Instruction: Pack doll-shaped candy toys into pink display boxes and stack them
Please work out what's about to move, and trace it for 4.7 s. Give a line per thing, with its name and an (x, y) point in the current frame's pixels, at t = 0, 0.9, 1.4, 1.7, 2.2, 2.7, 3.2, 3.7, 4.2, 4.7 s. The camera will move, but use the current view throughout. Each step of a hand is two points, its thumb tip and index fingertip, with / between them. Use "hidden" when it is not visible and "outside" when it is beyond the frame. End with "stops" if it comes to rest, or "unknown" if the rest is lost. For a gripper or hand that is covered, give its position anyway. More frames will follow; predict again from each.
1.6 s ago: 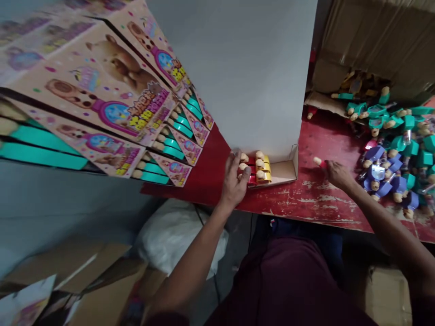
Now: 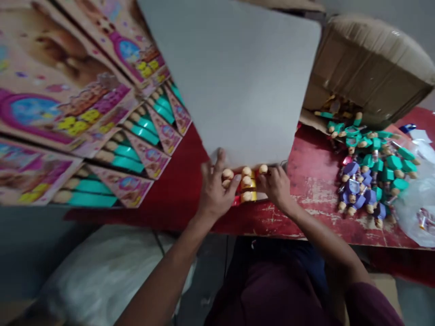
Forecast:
red doll-shaped candy toy: hidden (306, 153) (347, 219) (314, 211) (275, 192) (268, 191) (267, 187) stops
purple doll-shaped candy toy: hidden hidden hidden hidden hidden hidden hidden (358, 190) (362, 204) (325, 217)
left hand: (242, 176)/(223, 149) (237, 176)/(222, 151) (322, 222)/(321, 210) (289, 223)/(289, 211) (255, 193)/(255, 176) (255, 195)/(255, 176) (254, 195)/(256, 178) (256, 197)/(261, 178) (308, 218)/(309, 202) (300, 222)/(298, 217)
right hand: (265, 176)/(266, 172) (303, 162)/(301, 159) (376, 213)/(359, 212) (320, 211)/(317, 215) (277, 192)/(273, 190) (270, 191)/(267, 189) (265, 190)/(267, 182) (338, 188)/(339, 185) (373, 216)/(374, 209) (337, 220)/(336, 209)

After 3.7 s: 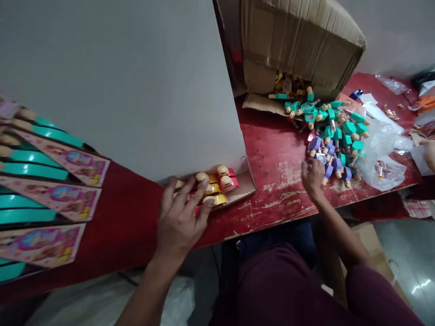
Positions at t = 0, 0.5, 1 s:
purple doll-shaped candy toy: (319, 161) (324, 173) (284, 197)
left hand: (211, 201)/(206, 181) (274, 204)/(271, 188) (265, 210)/(267, 205)
right hand: (302, 165)/(303, 162) (335, 180)/(336, 174) (300, 196)/(299, 185)

